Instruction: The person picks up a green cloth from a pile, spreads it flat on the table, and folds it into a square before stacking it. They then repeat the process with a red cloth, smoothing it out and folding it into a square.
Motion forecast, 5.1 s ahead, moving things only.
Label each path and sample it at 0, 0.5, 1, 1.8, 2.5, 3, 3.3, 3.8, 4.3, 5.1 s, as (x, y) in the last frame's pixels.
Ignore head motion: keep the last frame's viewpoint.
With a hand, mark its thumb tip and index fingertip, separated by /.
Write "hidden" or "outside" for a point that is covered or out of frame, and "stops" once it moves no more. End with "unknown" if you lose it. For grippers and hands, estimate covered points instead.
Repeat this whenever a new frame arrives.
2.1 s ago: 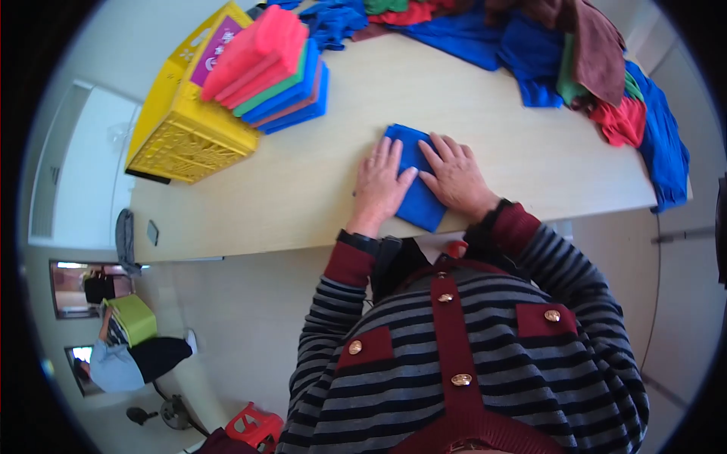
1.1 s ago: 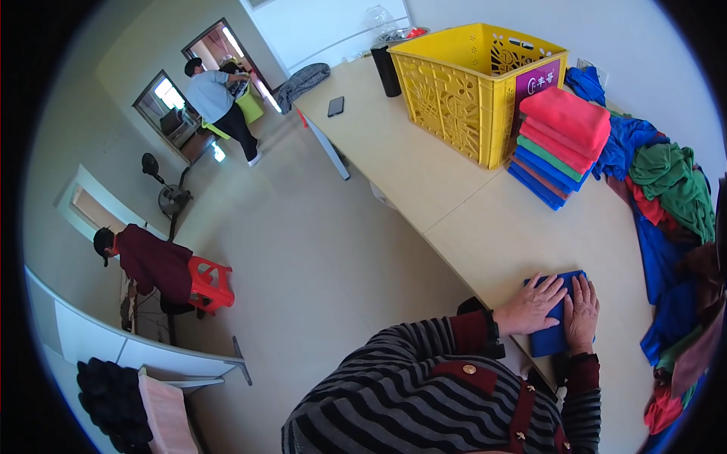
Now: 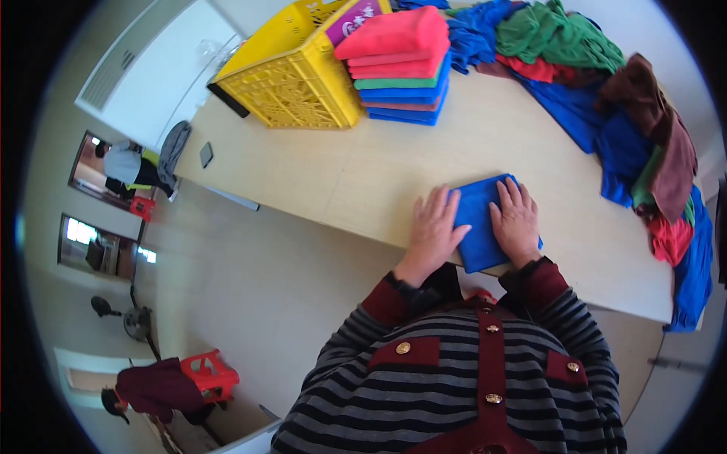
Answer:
folded blue cloth: (492, 222) (435, 250) (371, 172) (376, 15) (379, 23) stops
crumpled blue cloth: (477, 31) (477, 31) (477, 31) (477, 31) (477, 31) (477, 31) (477, 31) (468, 28) (551, 80) (670, 102)
left hand: (465, 227)/(456, 196) (419, 257)/(425, 250) (362, 139)/(368, 131) (341, 12)/(354, 12) (391, 40)/(408, 50) (476, 79)/(467, 74) (486, 63)/(475, 33) (467, 49)/(459, 36) (558, 84)/(550, 61) (674, 126)/(679, 105)
right hand: (493, 206)/(502, 183) (440, 235)/(445, 207) (510, 248)/(515, 224) (511, 248)/(518, 223) (510, 249)/(518, 223) (586, 258)/(598, 236) (593, 264)/(605, 243) (594, 272)/(604, 250) (590, 261)/(604, 242) (588, 261)/(602, 242)

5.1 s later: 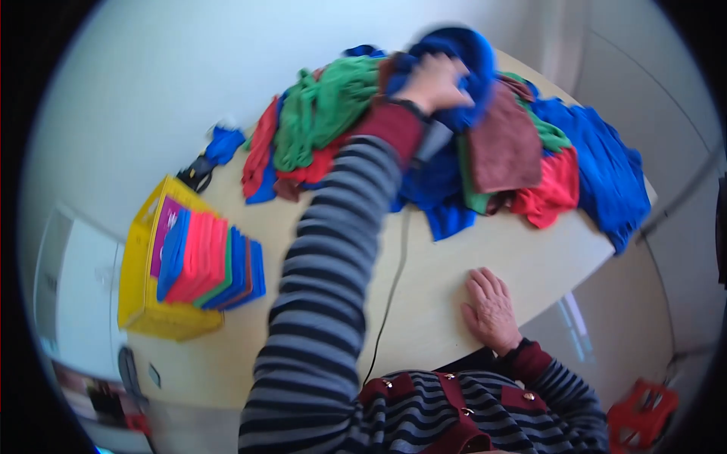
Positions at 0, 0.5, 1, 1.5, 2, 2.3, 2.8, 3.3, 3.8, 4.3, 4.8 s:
crumpled blue cloth: (449, 74) (427, 94) (427, 94) (427, 94) (427, 94) hidden hidden hidden hidden hidden hidden
bunch of red, blue and brown cloths: (264, 151) (264, 151) (262, 156) (299, 197) (449, 165) (467, 145) (459, 81) (444, 101) stops
green square cloth: (327, 102) (327, 102) (327, 102) (319, 125) (359, 163) (326, 140) (406, 199) (406, 199) (402, 207) (431, 269) (403, 302)
left hand: (472, 92)/(464, 62) (289, 141)/(271, 138) (274, 172)/(268, 171) (353, 181)/(348, 183) (460, 135)/(449, 128) (443, 73)/(432, 73) outside (404, 85)/(402, 81) (411, 248)/(414, 237) (414, 320)/(420, 309) (367, 346)/(364, 340)

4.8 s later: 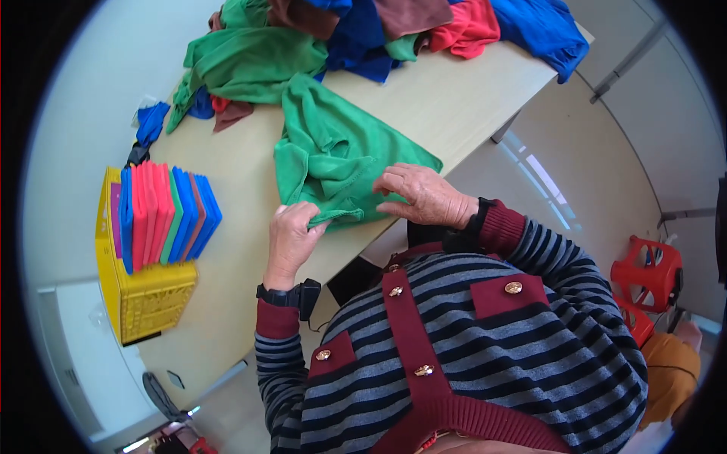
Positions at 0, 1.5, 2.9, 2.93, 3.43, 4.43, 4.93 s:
green square cloth: (341, 157) (326, 188) (309, 208) (307, 209) (290, 223) (317, 206) (320, 205)
left hand: (323, 224)/(317, 217) (276, 135)/(273, 138) (330, 184)/(328, 177) (330, 191)/(327, 183) (243, 263)/(233, 257) (365, 265)/(353, 259) (345, 261)/(339, 255)
right hand: (386, 208)/(384, 194) (396, 187)/(389, 179) (352, 166)/(340, 156) (351, 166)/(340, 157) (331, 118)/(324, 114) (345, 91)/(339, 92) (354, 90)/(349, 91)

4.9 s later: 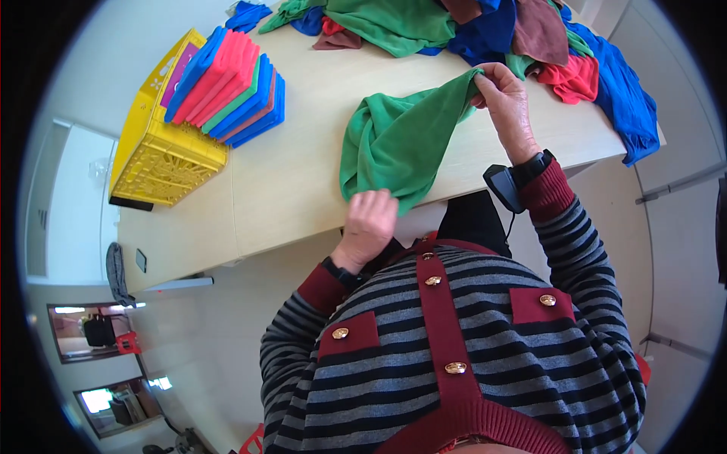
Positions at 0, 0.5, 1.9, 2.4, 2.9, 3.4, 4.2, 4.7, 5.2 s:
green square cloth: (400, 144) (382, 79) (381, 87) (404, 105) (418, 116) (418, 116) (363, 54) (352, 61) (343, 35)
left hand: (388, 210)/(386, 201) (208, 103)/(203, 100) (236, 100)/(232, 93) (287, 130)/(286, 124) (323, 130)/(323, 127) (323, 122)/(319, 119) (230, 79)/(231, 66) (198, 79)/(203, 67) (199, 46)/(204, 36)
right hand: (476, 70)/(470, 69) outside (513, 3)/(497, 3) (489, 2)/(476, 4) (465, 28)/(456, 31) (479, 35)/(472, 35) outside outside outside

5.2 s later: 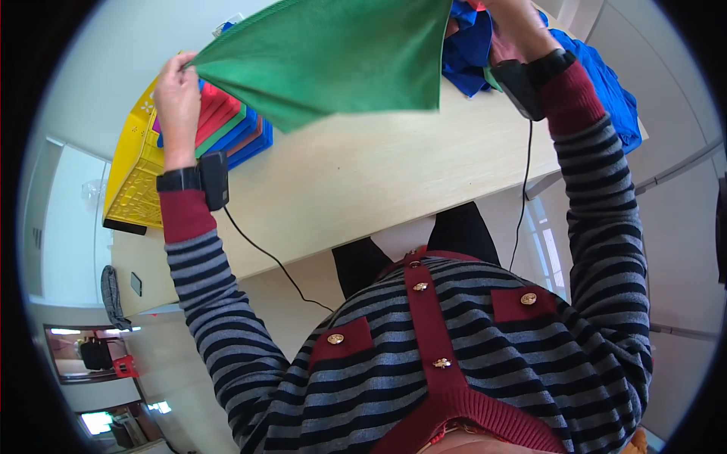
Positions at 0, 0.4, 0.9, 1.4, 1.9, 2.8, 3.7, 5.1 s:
green square cloth: (335, 59) (363, 143) (368, 165) stops
left hand: (196, 68)/(200, 58) (295, 220)/(301, 210) (304, 238)/(305, 232) (344, 154)/(324, 135) (335, 147)/(318, 130) (338, 157)/(324, 136) (328, 204)/(311, 181) unknown
right hand: outside (459, 150)/(453, 144) (459, 176)/(453, 175) (379, 115)/(383, 96) (372, 124)/(376, 98) (393, 146)/(396, 117) (445, 164)/(451, 135) (414, 148)/(423, 119)

